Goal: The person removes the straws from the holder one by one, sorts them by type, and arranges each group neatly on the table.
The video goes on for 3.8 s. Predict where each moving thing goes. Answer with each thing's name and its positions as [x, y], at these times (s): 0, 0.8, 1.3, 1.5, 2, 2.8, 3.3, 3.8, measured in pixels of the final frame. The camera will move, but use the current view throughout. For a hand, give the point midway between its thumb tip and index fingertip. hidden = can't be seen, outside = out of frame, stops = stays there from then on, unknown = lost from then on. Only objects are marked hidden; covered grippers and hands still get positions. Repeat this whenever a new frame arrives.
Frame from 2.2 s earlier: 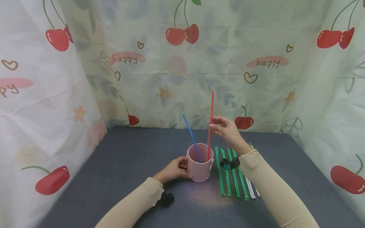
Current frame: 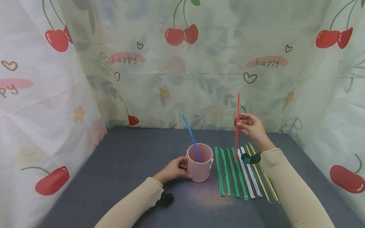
red straw: [237, 128] [247, 141] [254, 149] [257, 151] [265, 158] [267, 165] stops
right hand: [236, 118] [243, 132] [250, 140] [253, 143] [259, 149] [263, 157] [262, 159] [261, 160]

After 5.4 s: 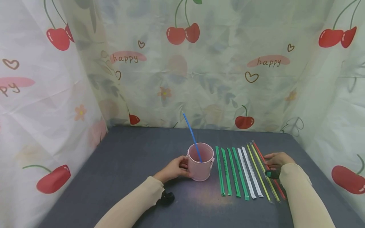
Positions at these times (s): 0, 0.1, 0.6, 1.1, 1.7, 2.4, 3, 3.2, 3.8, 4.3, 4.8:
right hand: [262, 159] [262, 159] [262, 158] [261, 156] [249, 139] [223, 126] [202, 130] [198, 131] [193, 135] [193, 136] [192, 137]

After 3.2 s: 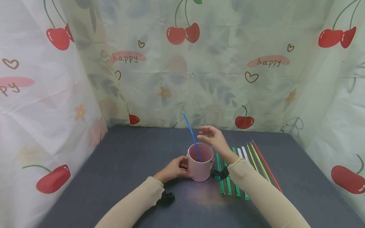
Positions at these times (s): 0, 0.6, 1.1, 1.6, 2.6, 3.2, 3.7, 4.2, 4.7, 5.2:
blue straw: [193, 138] [193, 138] [194, 138] [193, 137] [202, 133] [213, 125] [226, 117] [238, 116] [241, 121] [245, 130]
right hand: [198, 131] [193, 135] [193, 136] [192, 137] [201, 130] [213, 119] [227, 112] [238, 109] [240, 111] [241, 117]

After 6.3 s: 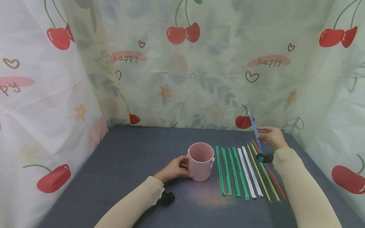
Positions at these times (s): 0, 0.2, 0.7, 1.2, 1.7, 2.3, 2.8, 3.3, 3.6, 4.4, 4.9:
blue straw: [259, 144] [261, 147] [267, 154] [270, 159] [271, 163] [271, 165] stops
right hand: [254, 132] [256, 135] [261, 143] [265, 150] [266, 155] [265, 157] stops

